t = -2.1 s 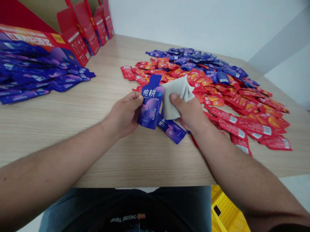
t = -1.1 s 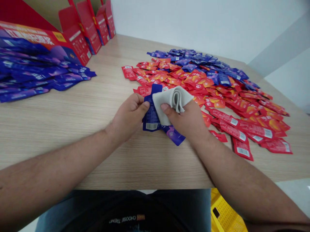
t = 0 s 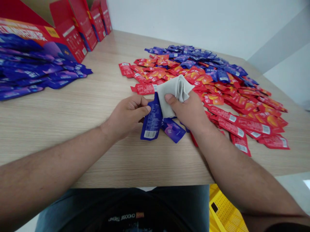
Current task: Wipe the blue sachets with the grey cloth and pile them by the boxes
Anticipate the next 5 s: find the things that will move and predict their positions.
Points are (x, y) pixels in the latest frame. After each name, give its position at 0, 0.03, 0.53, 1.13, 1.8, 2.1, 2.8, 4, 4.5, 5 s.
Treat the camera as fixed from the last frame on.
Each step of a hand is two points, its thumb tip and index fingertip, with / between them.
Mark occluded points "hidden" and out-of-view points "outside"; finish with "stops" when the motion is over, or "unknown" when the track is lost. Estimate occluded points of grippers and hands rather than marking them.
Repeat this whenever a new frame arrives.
folded grey cloth: (173, 93) (173, 93) (159, 109) (156, 115) (173, 95) (158, 113) (178, 97) (186, 86) (183, 86) (180, 88)
blue sachet: (153, 119) (153, 119) (149, 102) (145, 94) (154, 113) (148, 111) hidden hidden hidden hidden
left hand: (153, 111)/(147, 112) (153, 110)/(146, 111) (150, 101)/(142, 104) (141, 96)/(136, 97) (149, 106)/(142, 106) (147, 104)/(141, 103) unknown
right hand: (161, 99)/(164, 93) (161, 99)/(163, 93) (150, 115)/(151, 109) (151, 118)/(152, 112) (161, 101)/(163, 92) (152, 116)/(153, 110) (167, 98)/(168, 98) (178, 86)/(179, 82) (175, 88)/(175, 82) (172, 90)/(173, 85)

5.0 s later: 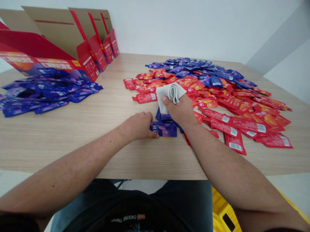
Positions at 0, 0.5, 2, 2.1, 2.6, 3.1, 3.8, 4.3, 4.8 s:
folded grey cloth: (170, 95) (166, 98) (158, 110) (158, 110) (161, 105) (155, 112) (158, 109) (157, 109) (154, 114)
blue sachet: (164, 130) (159, 129) (147, 126) (147, 126) (145, 117) (144, 110) (143, 111) (142, 111) (141, 112)
left hand: (158, 135)/(151, 122) (148, 132)/(150, 129) (150, 118)/(150, 119) (150, 118)/(149, 119) (151, 112)/(147, 112) (149, 109)/(144, 111) (148, 108)/(142, 110) stops
right hand: (163, 97)/(164, 93) (159, 100)/(161, 95) (153, 112)/(153, 106) (153, 112)/(153, 106) (153, 110)/(152, 106) (150, 113)/(150, 111) (151, 112)/(151, 110) (150, 113)/(151, 111) (149, 115)/(150, 112)

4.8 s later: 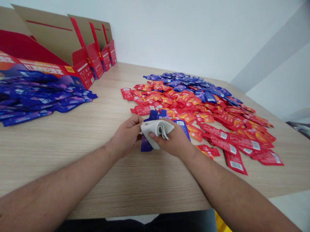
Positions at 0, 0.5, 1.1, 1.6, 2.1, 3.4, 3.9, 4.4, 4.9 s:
folded grey cloth: (156, 131) (156, 133) (156, 132) (155, 134) (149, 139) (165, 123) (162, 122) (157, 130) (155, 131)
blue sachet: (148, 134) (146, 135) (145, 136) (143, 137) (145, 130) (145, 128) (150, 131) (149, 137) (147, 122)
left hand: (149, 126)/(143, 127) (149, 124)/(142, 126) (147, 124)/(142, 126) (146, 124)/(142, 126) (144, 123)/(141, 124) (144, 118)/(144, 120) (147, 119)/(147, 124) (152, 128)/(147, 128) (142, 120)/(140, 121)
right hand: (151, 132)/(152, 128) (151, 132)/(152, 128) (151, 132)/(153, 128) (150, 134)/(151, 131) (146, 139)/(147, 134) (161, 122)/(155, 119) (155, 124)/(155, 120) (151, 134)/(151, 129) (149, 138)/(150, 133)

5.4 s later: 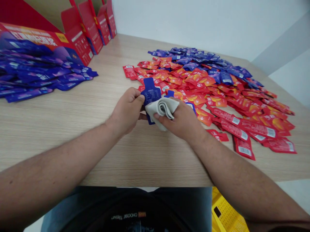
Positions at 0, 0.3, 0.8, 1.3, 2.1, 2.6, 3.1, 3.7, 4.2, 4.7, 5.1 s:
folded grey cloth: (162, 111) (159, 112) (167, 106) (167, 107) (156, 118) (176, 98) (177, 101) (179, 102) (199, 84) stops
blue sachet: (152, 100) (151, 100) (150, 97) (152, 111) (152, 106) (157, 122) (52, 71) hidden hidden hidden hidden
blue sachet: (166, 111) (166, 111) (166, 111) (166, 111) (166, 111) (166, 111) (166, 111) (166, 111) (166, 111) (171, 106) (169, 109)
left hand: (145, 99)/(144, 99) (145, 99)/(143, 99) (143, 95)/(140, 95) (150, 103)/(146, 102) (149, 104)/(146, 102) (153, 111)/(152, 112) (31, 64)/(31, 66) outside (154, 107)/(157, 102) (173, 110)/(168, 96) (172, 105)/(169, 105)
right hand: (154, 117)/(156, 112) (153, 118)/(154, 112) (159, 111)/(160, 106) (161, 109)/(161, 103) (150, 123)/(152, 118) (169, 100)/(170, 96) (167, 102)/(170, 103) (169, 102)/(172, 102) (190, 84)/(194, 78) stops

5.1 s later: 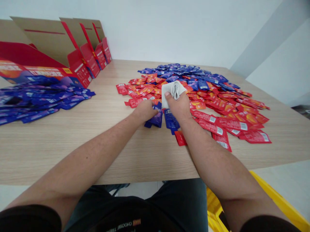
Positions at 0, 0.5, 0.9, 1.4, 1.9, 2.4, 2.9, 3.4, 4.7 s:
folded grey cloth: (173, 92) (171, 93) (165, 97) (149, 114) (149, 113) (152, 110) (149, 113) (145, 120) (149, 114)
blue sachet: (156, 115) (145, 114) (140, 116) (143, 120) (142, 121) (141, 120) (141, 122) (141, 123) (141, 116)
left hand: (157, 112)/(155, 112) (145, 108)/(141, 111) (138, 111)/(134, 113) (142, 115)/(137, 115) (141, 115)/(136, 115) (140, 115)/(135, 115) (142, 116)/(136, 116) (142, 117)/(136, 116) (140, 114)/(134, 113)
right hand: (166, 93)/(169, 90) (164, 94)/(168, 88) (158, 99)/(160, 94) (145, 117)/(146, 112) (145, 117)/(145, 113) (147, 115)/(146, 112) (146, 116)/(146, 112) (142, 120)/(143, 117) (145, 119)/(143, 114)

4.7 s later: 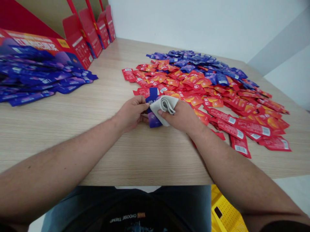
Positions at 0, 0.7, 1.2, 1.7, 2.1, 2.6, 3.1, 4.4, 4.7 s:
folded grey cloth: (164, 108) (163, 109) (163, 106) (158, 113) (154, 121) (157, 119) (171, 100) (167, 105) (166, 104)
blue sachet: (154, 110) (154, 118) (153, 114) (152, 106) (151, 105) (152, 104) (153, 114) (152, 108) (155, 116)
left hand: (153, 107)/(146, 105) (156, 112)/(151, 109) (153, 109)/(148, 108) (152, 109)/(148, 106) (150, 107)/(148, 104) (149, 105)/(146, 103) (153, 110)/(147, 108) (155, 104)/(153, 103) (156, 105)/(151, 106)
right hand: (158, 113)/(156, 107) (157, 112)/(158, 108) (158, 111)/(157, 107) (154, 117)/(154, 112) (153, 122)/(153, 116) (155, 120)/(153, 116) (162, 105)/(162, 98) (162, 105)/(156, 100) (158, 105)/(158, 98)

